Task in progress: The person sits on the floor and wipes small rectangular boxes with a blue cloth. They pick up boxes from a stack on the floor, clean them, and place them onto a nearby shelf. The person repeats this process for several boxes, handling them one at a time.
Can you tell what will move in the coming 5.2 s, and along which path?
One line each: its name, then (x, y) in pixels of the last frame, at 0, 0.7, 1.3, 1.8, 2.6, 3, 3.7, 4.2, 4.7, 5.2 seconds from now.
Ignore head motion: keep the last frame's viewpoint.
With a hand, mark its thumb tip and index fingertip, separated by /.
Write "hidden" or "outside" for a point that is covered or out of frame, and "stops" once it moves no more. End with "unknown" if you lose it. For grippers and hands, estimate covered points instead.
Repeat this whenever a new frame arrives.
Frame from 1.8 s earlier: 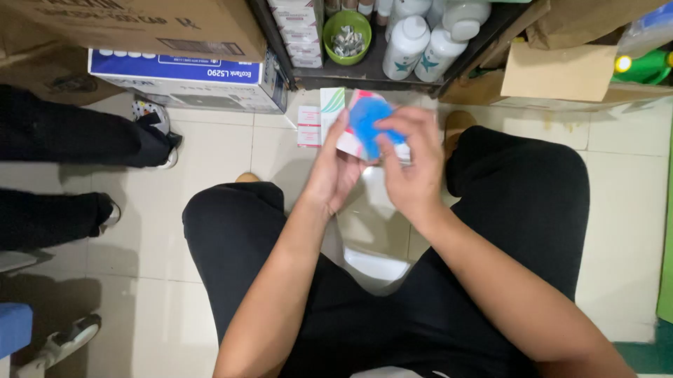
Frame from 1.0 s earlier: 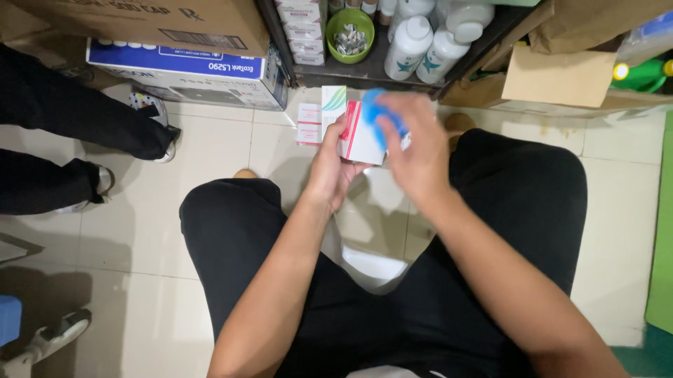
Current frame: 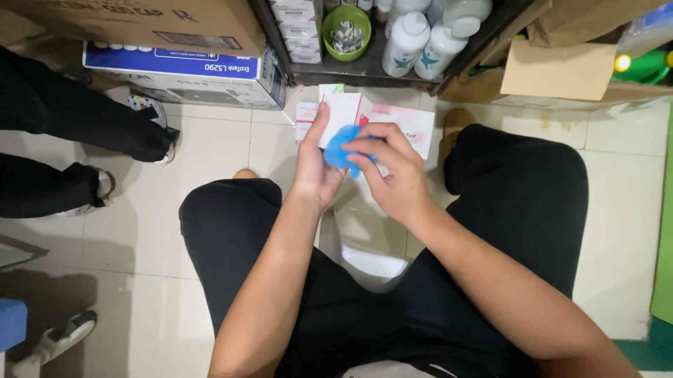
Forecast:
blue cloth: (345, 148) (395, 106) (337, 145) (351, 135) (383, 121) (383, 113) (397, 132) (404, 128) outside hidden
small white and pink box: (340, 119) (352, 123) (346, 122) (343, 125) (350, 132) (353, 129) (347, 119) (369, 105) outside hidden
left hand: (316, 107)/(345, 114) (327, 104)/(352, 113) (323, 108)/(344, 126) (324, 110)/(345, 122) (368, 141)/(362, 107) (369, 140)/(362, 106) (355, 138)/(344, 84) (369, 137)/(340, 63) outside unknown
right hand: (348, 152)/(344, 146) (393, 102)/(395, 90) (338, 151)/(335, 146) (348, 133)/(350, 129) (372, 116)/(376, 111) (374, 108)/(380, 103) (404, 128)/(401, 103) (367, 137)/(398, 96) (402, 24)/outside unknown

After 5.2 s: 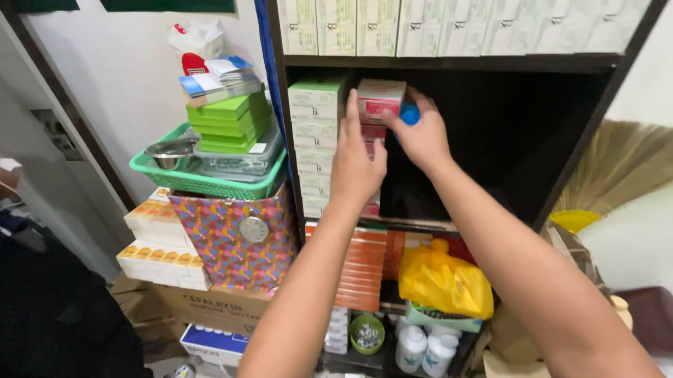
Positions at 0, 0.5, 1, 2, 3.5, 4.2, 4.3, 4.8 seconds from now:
blue cloth: (409, 113) (401, 109) (402, 106) (422, 363) outside outside outside outside
small white and pink box: (381, 101) (368, 82) (371, 79) hidden hidden hidden hidden hidden
left hand: (377, 146)/(352, 93) (390, 203)/(386, 199) (384, 202)/(382, 194) outside outside outside outside outside
right hand: (381, 115)/(406, 94) (367, 85)/(387, 79) (386, 77)/(394, 91) (440, 353)/(434, 352) outside/(373, 372) outside outside outside

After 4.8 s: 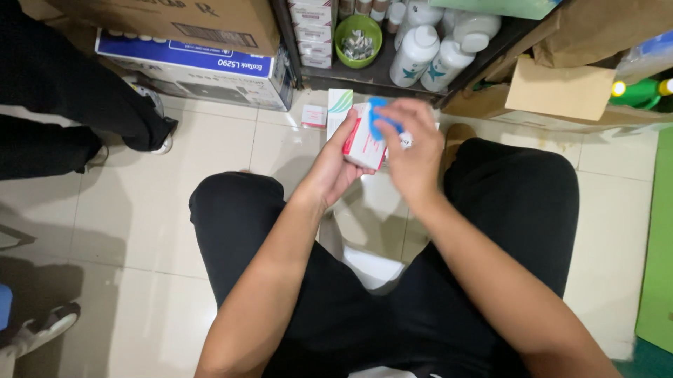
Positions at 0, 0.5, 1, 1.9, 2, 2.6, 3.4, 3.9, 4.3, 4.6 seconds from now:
blue cloth: (383, 119) (354, 143) (361, 145) (371, 125) (350, 151) (366, 131) (362, 132) (398, 106) (385, 113) (398, 103)
small white and pink box: (365, 139) (366, 122) (353, 119) (357, 131) (356, 123) (357, 119) (355, 121) (363, 127) (357, 133) (357, 125)
left hand: (351, 105)/(374, 127) (351, 102)/(368, 131) (348, 105)/(349, 108) (347, 107)/(355, 113) (339, 106)/(350, 112) (346, 99)/(361, 114) (328, 102)/(355, 114) (356, 108)/(365, 112) (343, 111)/(357, 119) (345, 104)/(359, 116)
right hand: (377, 121)/(375, 112) (354, 148)/(350, 140) (356, 148)/(355, 138) (368, 130)/(368, 117) (349, 159)/(348, 147) (367, 128)/(369, 116) (366, 132)/(359, 123) (398, 108)/(397, 96) (387, 111)/(386, 99) (399, 105)/(406, 94)

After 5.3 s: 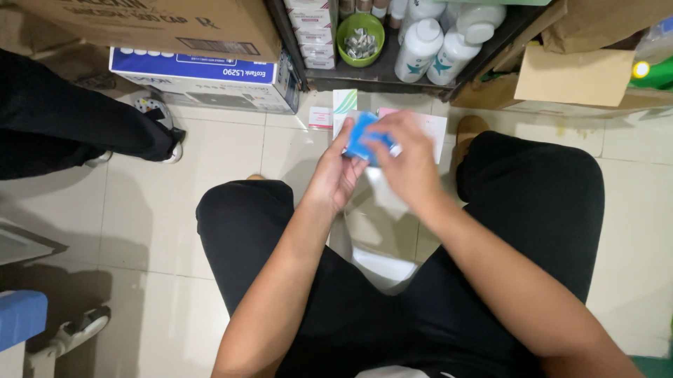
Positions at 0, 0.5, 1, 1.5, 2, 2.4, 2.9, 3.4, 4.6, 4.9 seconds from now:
blue cloth: (367, 138) (391, 117) (384, 131) (397, 121) (433, 113) (404, 144) (422, 135) (442, 108) hidden hidden
small white and pink box: (357, 136) (361, 139) (363, 141) (368, 138) (370, 130) (369, 123) (379, 110) (400, 65) hidden hidden
left hand: (346, 119)/(361, 132) (350, 122)/(357, 131) (376, 146)/(376, 119) (375, 147)/(377, 118) (372, 143)/(384, 116) (366, 139)/(378, 93) (375, 135)/(349, 98) (388, 104)/(360, 51) unknown
right hand: (366, 137)/(367, 131) (388, 118)/(389, 110) (379, 132)/(383, 123) (395, 118)/(399, 110) (438, 105)/(447, 93) (367, 150)/(388, 112) (383, 145)/(411, 98) (406, 113)/(441, 50) unknown

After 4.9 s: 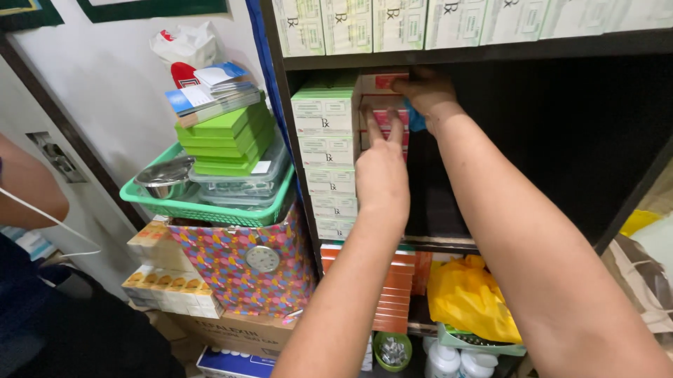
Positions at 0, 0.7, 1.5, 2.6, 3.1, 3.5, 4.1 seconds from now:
blue cloth: (415, 118) (451, 240) outside outside outside outside outside
left hand: (380, 161)/(387, 107) (373, 149)/(376, 102) outside outside outside outside outside
right hand: (396, 87)/(408, 72) (452, 205)/(442, 200) outside outside outside outside outside

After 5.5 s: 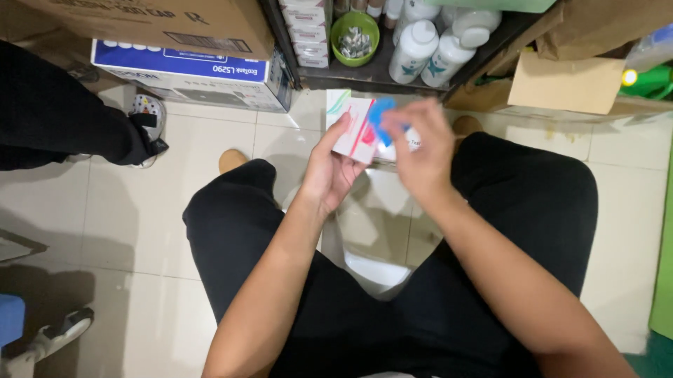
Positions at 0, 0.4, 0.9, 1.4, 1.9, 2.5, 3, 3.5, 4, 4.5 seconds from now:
blue cloth: (384, 120) (377, 127) (367, 130) (378, 119) (372, 137) (376, 141) (349, 158) (370, 140) (398, 113) (404, 115)
small white and pink box: (357, 129) (357, 138) (352, 141) (359, 142) (354, 144) (350, 147) (353, 134) (355, 150) (351, 135) (364, 131)
left hand: (343, 116)/(357, 119) (342, 122)/(354, 119) (329, 112)/(358, 108) (353, 120)/(361, 121) (338, 118)/(353, 126) (336, 123)/(355, 133) (334, 128)/(342, 138) (338, 130)/(339, 145) (344, 120)/(325, 126) (383, 149)/(379, 112)
right hand: (384, 120)/(383, 118) (379, 128)/(376, 127) (373, 133)/(365, 133) (379, 123)/(375, 118) (374, 138)/(369, 138) (374, 139)/(373, 140) (346, 164)/(344, 161) (365, 140)/(364, 139) (394, 113)/(394, 109) (394, 116)/(400, 111)

